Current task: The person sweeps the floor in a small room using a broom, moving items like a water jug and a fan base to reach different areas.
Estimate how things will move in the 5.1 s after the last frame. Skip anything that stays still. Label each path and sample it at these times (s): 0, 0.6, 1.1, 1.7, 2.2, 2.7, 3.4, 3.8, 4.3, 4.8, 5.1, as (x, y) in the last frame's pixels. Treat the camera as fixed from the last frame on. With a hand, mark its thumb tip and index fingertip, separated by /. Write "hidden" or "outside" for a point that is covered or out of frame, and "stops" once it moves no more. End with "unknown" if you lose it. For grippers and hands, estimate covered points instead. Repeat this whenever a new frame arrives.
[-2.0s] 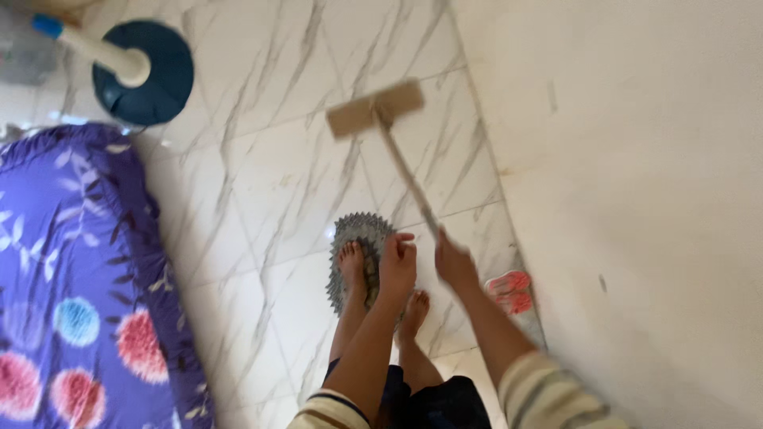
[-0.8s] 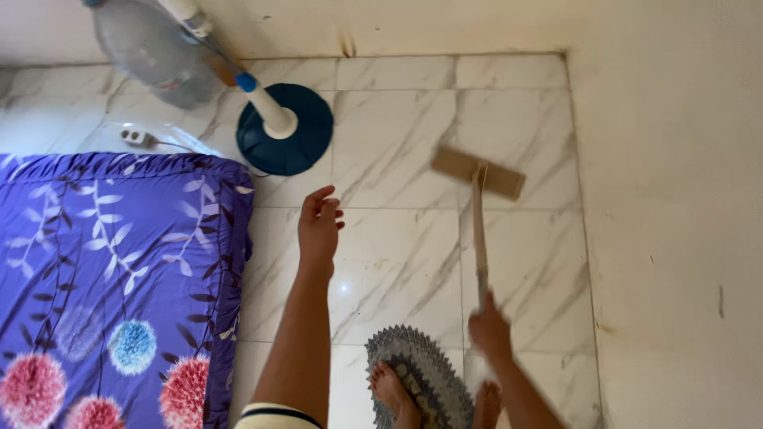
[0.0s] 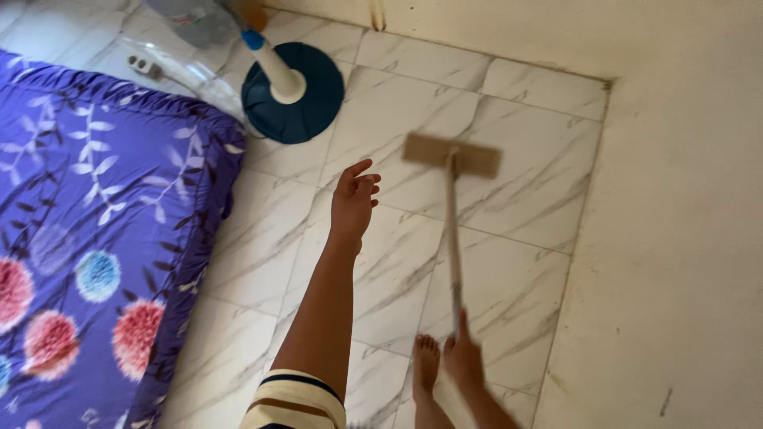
beige flat mop with long handle: (453, 232) (426, 205) (396, 178) (351, 183) (338, 281) (249, 285) (194, 235) (201, 229) (191, 346) (206, 317) (214, 366)
left hand: (368, 179)/(371, 162) (338, 197)/(339, 181) (283, 265)/(285, 250) (224, 302)/(225, 286) (175, 334)/(180, 316) (57, 421)/(67, 403) (26, 393)/(39, 377) outside/(13, 362) (1, 387)/(19, 372) (36, 381)/(58, 365) (29, 385)/(52, 367)
right hand: (451, 337)/(467, 307) (417, 311)/(435, 285) (416, 267)/(425, 235) (386, 258)/(390, 222) (379, 372)/(381, 328) (271, 380)/(286, 336) (204, 324)/(223, 285) (212, 314)/(234, 295) outside (191, 412)/(213, 394) outside

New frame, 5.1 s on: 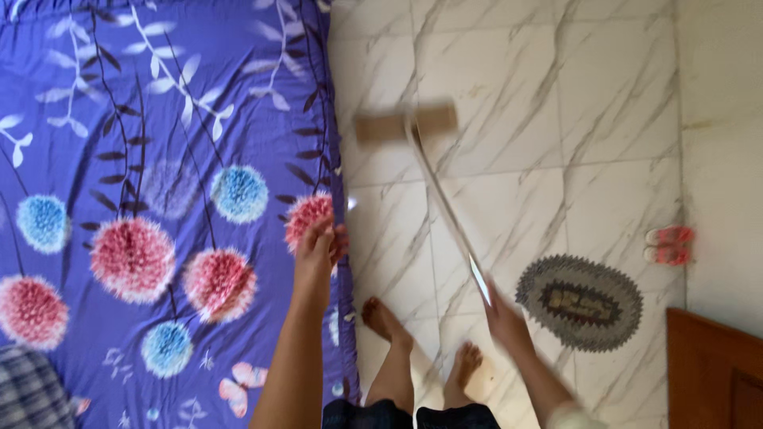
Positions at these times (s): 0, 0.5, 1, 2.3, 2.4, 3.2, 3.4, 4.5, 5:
beige flat mop with long handle: (440, 200) (447, 144) (530, 195) (495, 126) (493, 166) (485, 186) (475, 148) (533, 142) (533, 100)
left hand: (329, 230)/(332, 216) (338, 241)/(341, 229) (453, 203)/(450, 191) (406, 185)/(404, 175) (394, 181)/(393, 172) (373, 161)/(376, 154) (379, 156)/(381, 148) (419, 187)/(414, 179) (521, 200)/(512, 191)
right hand: (484, 303)/(489, 276) (483, 215)/(486, 197) (596, 299)/(595, 276) (523, 211)/(526, 229) (532, 261)/(541, 269) (517, 277)/(522, 296) (498, 230)/(505, 248) (589, 230)/(592, 233) (573, 157)/(581, 170)

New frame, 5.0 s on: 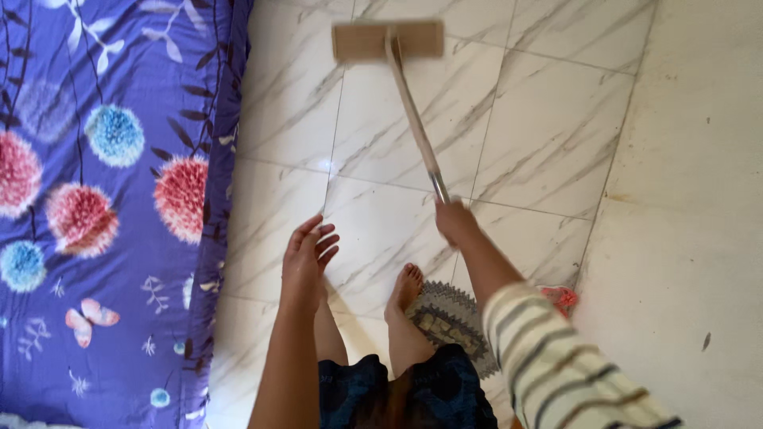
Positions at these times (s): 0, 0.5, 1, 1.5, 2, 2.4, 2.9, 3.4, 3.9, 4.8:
beige flat mop with long handle: (416, 125) (381, 151) (350, 136) (359, 132) (392, 87) (345, 116) (387, 100) (314, 173) (412, 125) (425, 180)
left hand: (316, 230)/(321, 218) (356, 232)/(362, 226) (321, 193)/(333, 202) (326, 202)/(328, 193) (369, 136)/(365, 126) (298, 173)/(300, 160) (361, 157)/(358, 143) (271, 220)/(271, 209) (415, 172)/(418, 170) (364, 280)/(367, 265)
right hand: (437, 196)/(448, 210) (375, 235)/(386, 207) (350, 129)/(369, 121) (363, 137)/(379, 125) (401, 89)/(415, 77) (348, 128)/(370, 121) (392, 103)/(412, 91) (324, 166)/(343, 164) (418, 123)/(417, 131) (426, 248)/(438, 226)

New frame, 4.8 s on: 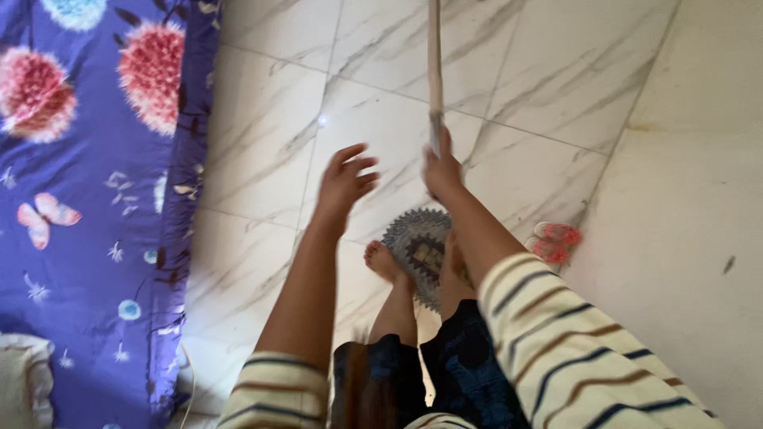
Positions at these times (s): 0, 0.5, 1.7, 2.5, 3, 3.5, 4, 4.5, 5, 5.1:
beige flat mop with long handle: (435, 66) (473, 118) (584, 46) (626, 56) (651, 106) (624, 161) (603, 163) (533, 253) (561, 253) (560, 261)
left hand: (359, 162)/(363, 149) (335, 195)/(340, 185) (540, 96)/(536, 90) (553, 95)/(546, 91) (549, 87)/(543, 84) (545, 104)/(539, 100) (506, 149)/(508, 145) (443, 188)/(447, 184) (490, 204)/(493, 201) (492, 208)/(496, 205)
right hand: (428, 150)/(443, 127) (512, 234)/(518, 209) (590, 152)/(599, 132) (624, 181)/(632, 159) (635, 202)/(638, 189) (618, 267)/(629, 250) (566, 253)/(577, 241) (502, 353)/(514, 341) (538, 353)/(547, 341) (530, 366)/(538, 354)

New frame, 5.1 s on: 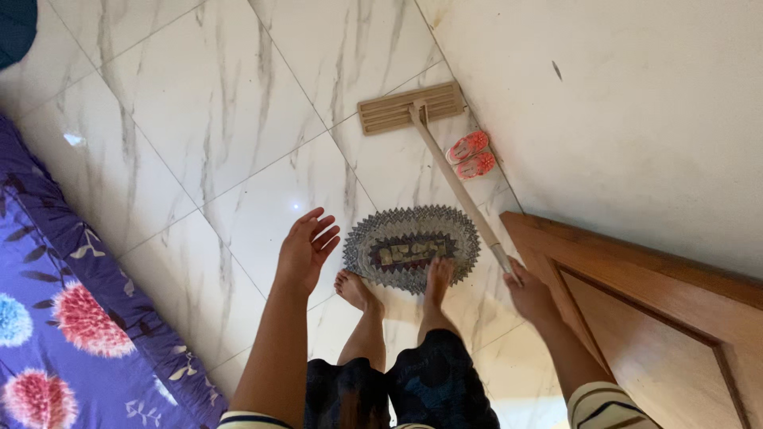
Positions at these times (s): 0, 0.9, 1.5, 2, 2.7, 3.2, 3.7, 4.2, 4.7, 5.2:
beige flat mop with long handle: (452, 179) (367, 119) (350, 113) (308, 114) (306, 100) (317, 68) (371, 133) (440, 172) (481, 214) (475, 199)
pair of small coral-pink sandals: (470, 156) (470, 156) (464, 148) (406, 63) (403, 33) (410, 35) stops
left hand: (311, 221)/(321, 211) (387, 159)/(378, 165) (366, 143)/(360, 149) (342, 141)/(342, 149) (346, 132)/(348, 135) (361, 114)/(350, 112) (369, 221)/(367, 210) (352, 281)/(354, 271) (375, 281)/(377, 270) (400, 315)/(399, 303)
right hand: (499, 279)/(504, 261) (452, 166)/(456, 156) (457, 156)/(458, 160) (407, 87)/(412, 85) (399, 65)/(402, 49) (360, 99)/(350, 95) (435, 199)/(428, 178) (487, 236)/(484, 219) (536, 286)/(536, 278) (518, 260)/(515, 248)

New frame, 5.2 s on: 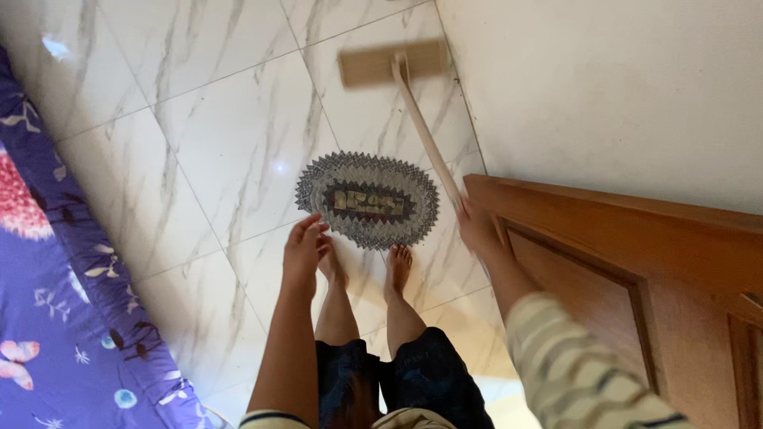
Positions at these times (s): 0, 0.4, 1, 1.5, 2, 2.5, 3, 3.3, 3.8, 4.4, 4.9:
beige flat mop with long handle: (427, 137) (433, 185) (386, 199) (320, 177) (220, 127) (226, 188) (223, 250) (159, 208) (147, 249) outside outside
left hand: (314, 226)/(318, 218) (299, 262)/(304, 252) (264, 285)/(269, 273) (152, 281)/(161, 269) (85, 325)/(96, 311) (99, 349)/(109, 335) (136, 391)/(142, 377) (170, 394)/(175, 379) outside outside outside
right hand: (457, 208)/(459, 199) (463, 256)/(466, 243) (418, 270)/(426, 253) (350, 252)/(358, 226) (244, 180)/(256, 177) (279, 267)/(290, 239) (280, 273)/(277, 242) (227, 231)/(220, 201) (214, 279)/(216, 255) outside outside

